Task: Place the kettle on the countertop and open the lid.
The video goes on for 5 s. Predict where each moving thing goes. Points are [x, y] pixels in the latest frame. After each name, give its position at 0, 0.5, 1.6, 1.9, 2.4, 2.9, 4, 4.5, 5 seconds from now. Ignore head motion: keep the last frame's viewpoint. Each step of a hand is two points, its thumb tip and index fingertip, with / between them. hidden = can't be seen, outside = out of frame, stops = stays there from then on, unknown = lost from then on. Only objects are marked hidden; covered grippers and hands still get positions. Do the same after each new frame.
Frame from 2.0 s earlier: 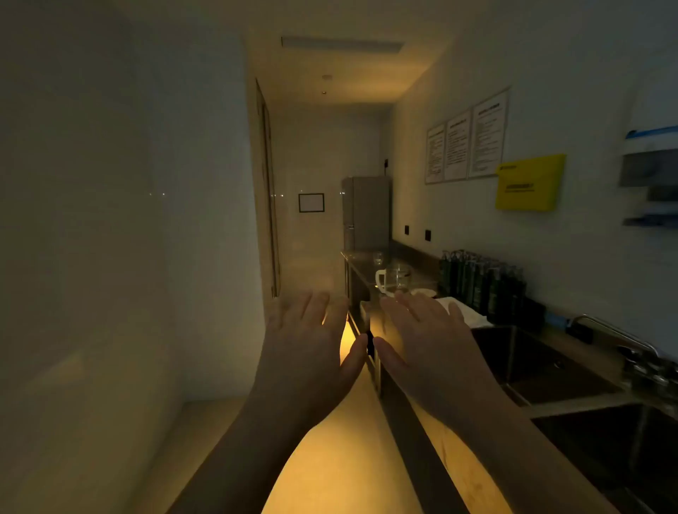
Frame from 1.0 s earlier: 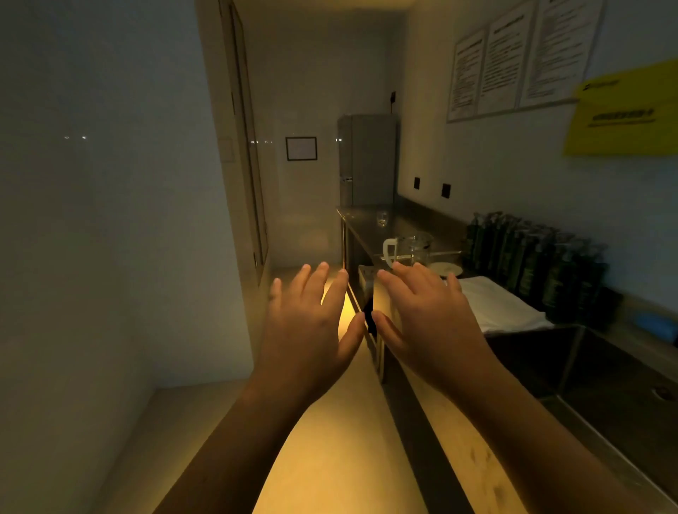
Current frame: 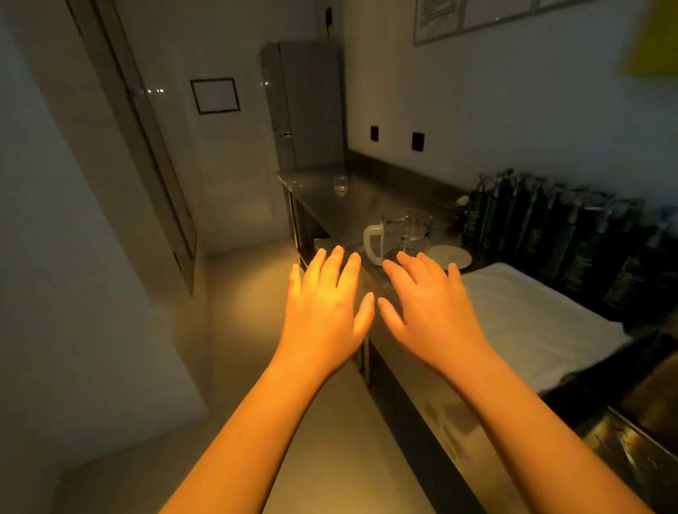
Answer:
glass kettle with white handle: [404, 236] [404, 236] [404, 236] [404, 236] [404, 236] [404, 236] [404, 231] [415, 227] [466, 241]
left hand: [367, 296]/[350, 269] [362, 243]/[355, 228] [396, 222]/[399, 210] [403, 221]/[406, 206] [391, 219]/[394, 213] [383, 220]/[389, 207] [380, 222]/[389, 210] [389, 222]/[399, 217] [432, 238]/[445, 230]
right hand: [384, 314]/[392, 276] [378, 255]/[384, 231] [410, 227]/[420, 211] [411, 233]/[420, 216] [396, 232]/[409, 216] [386, 241]/[397, 225] [390, 238]/[389, 231] [399, 234]/[398, 226] [444, 248]/[443, 239]

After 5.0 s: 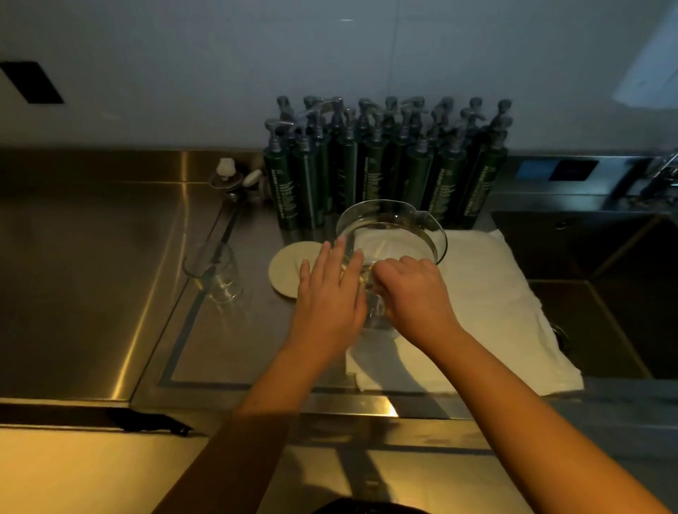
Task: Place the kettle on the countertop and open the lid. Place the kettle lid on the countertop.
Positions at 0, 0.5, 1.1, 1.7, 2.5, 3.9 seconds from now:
glass kettle with white handle: [389, 254] [424, 235] [400, 224] [416, 226] [429, 225] [475, 236]
left hand: [360, 294]/[352, 260] [406, 257]/[396, 214] [370, 233]/[365, 193] [393, 223]/[400, 180] [445, 224]/[456, 204] [466, 242]/[474, 211]
right hand: [382, 292]/[382, 284] [421, 262]/[422, 254] [388, 243]/[390, 233] [410, 223]/[417, 212] [437, 233]/[464, 182] [481, 257]/[486, 226]

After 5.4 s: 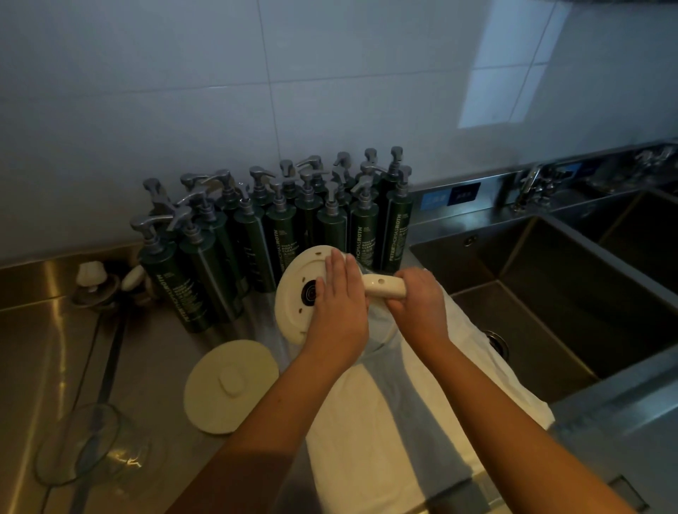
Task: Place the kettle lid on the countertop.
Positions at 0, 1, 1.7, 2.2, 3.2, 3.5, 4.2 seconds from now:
glass kettle with white handle: [339, 302] [333, 293] [318, 295] [321, 294] [322, 297] [323, 297] [334, 303]
left hand: [363, 285]/[343, 245] [361, 304]/[359, 268] [337, 312]/[341, 278] [342, 303]/[335, 277] [296, 331]/[271, 291] [307, 329]/[269, 289] [314, 342]/[283, 298]
right hand: [380, 293]/[392, 283] [378, 282]/[380, 275] [361, 287]/[362, 286] [361, 292]/[365, 286] [362, 305]/[369, 283] [362, 299]/[366, 287] [374, 306]/[377, 292]

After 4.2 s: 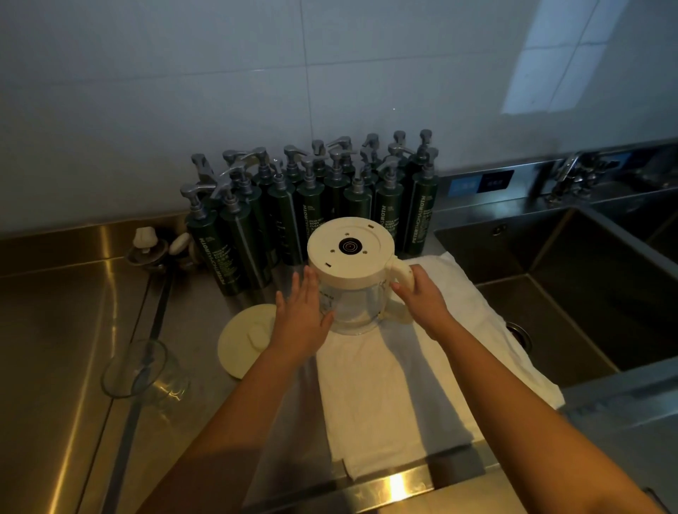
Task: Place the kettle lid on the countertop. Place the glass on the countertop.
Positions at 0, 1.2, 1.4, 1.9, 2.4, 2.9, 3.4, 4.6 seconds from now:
round cream kettle lid: [253, 338] [253, 338] [253, 338] [257, 340] [272, 342] [314, 361] [379, 375] [455, 313]
left hand: [333, 306]/[307, 264] [244, 351]/[225, 314] [241, 356]/[223, 319] [234, 352]/[222, 317] [244, 355]/[232, 319] [297, 364]/[293, 328] [358, 372]/[359, 334] [453, 340]/[450, 305]
right hand: [391, 278]/[395, 267] [268, 346]/[266, 307] [254, 346]/[251, 311] [248, 340]/[251, 313] [265, 350]/[268, 326] [305, 366]/[311, 348] [368, 378]/[371, 357] [456, 317]/[456, 297]

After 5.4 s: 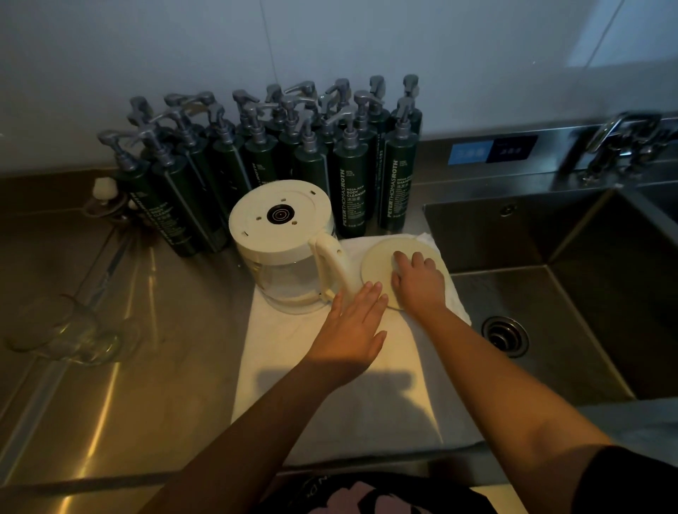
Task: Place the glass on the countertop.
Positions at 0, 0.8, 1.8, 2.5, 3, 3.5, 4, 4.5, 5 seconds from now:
clear drinking glass: [66, 333] [66, 333] [66, 333] [66, 333] [66, 333] [63, 328] [117, 301] [220, 315] [299, 332]
left hand: [385, 329]/[382, 299] [368, 353]/[366, 314] [211, 402]/[196, 368] [48, 366]/[18, 331] [22, 363]/outside [21, 373]/[26, 356] [77, 326]/[57, 295] [188, 322]/[182, 277] [268, 343]/[276, 290]
right hand: [396, 270]/[400, 254] [399, 324]/[404, 301] [231, 379]/[224, 348] [75, 354]/[76, 307] [26, 350]/[25, 295] [20, 353]/[28, 299] [76, 326]/[85, 271] [168, 332]/[204, 286] [248, 346]/[283, 293]

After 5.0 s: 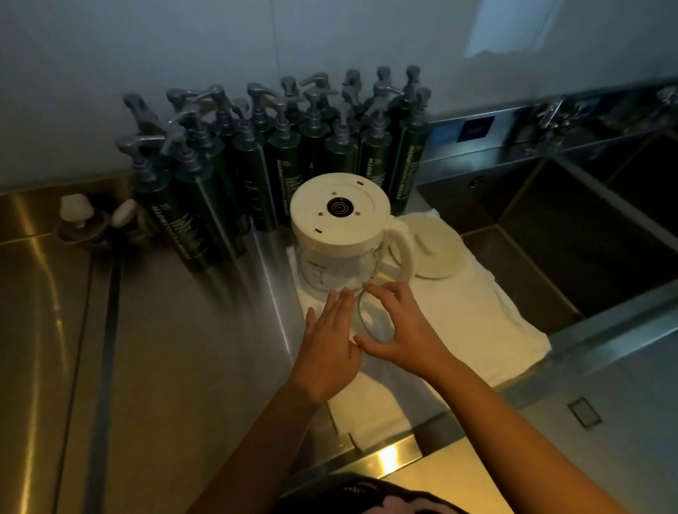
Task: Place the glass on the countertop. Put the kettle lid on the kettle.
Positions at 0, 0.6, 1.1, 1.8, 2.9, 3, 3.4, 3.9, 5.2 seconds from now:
clear drinking glass: [377, 315] [414, 337] [393, 336] [386, 330] [438, 332] [425, 330] [383, 327] [382, 326] [402, 340]
left hand: [357, 331]/[352, 281] [413, 352]/[406, 297] [394, 355]/[387, 301] [390, 325]/[369, 290] [380, 292]/[412, 302] [368, 292]/[399, 301] [329, 299]/[358, 299] [332, 302]/[358, 301] [392, 374]/[371, 330]
right hand: [353, 336]/[361, 282] [403, 352]/[411, 299] [386, 371]/[390, 314] [383, 361]/[390, 308] [422, 346]/[447, 304] [410, 343]/[433, 300] [369, 344]/[388, 299] [369, 348]/[388, 301] [424, 366]/[418, 315]

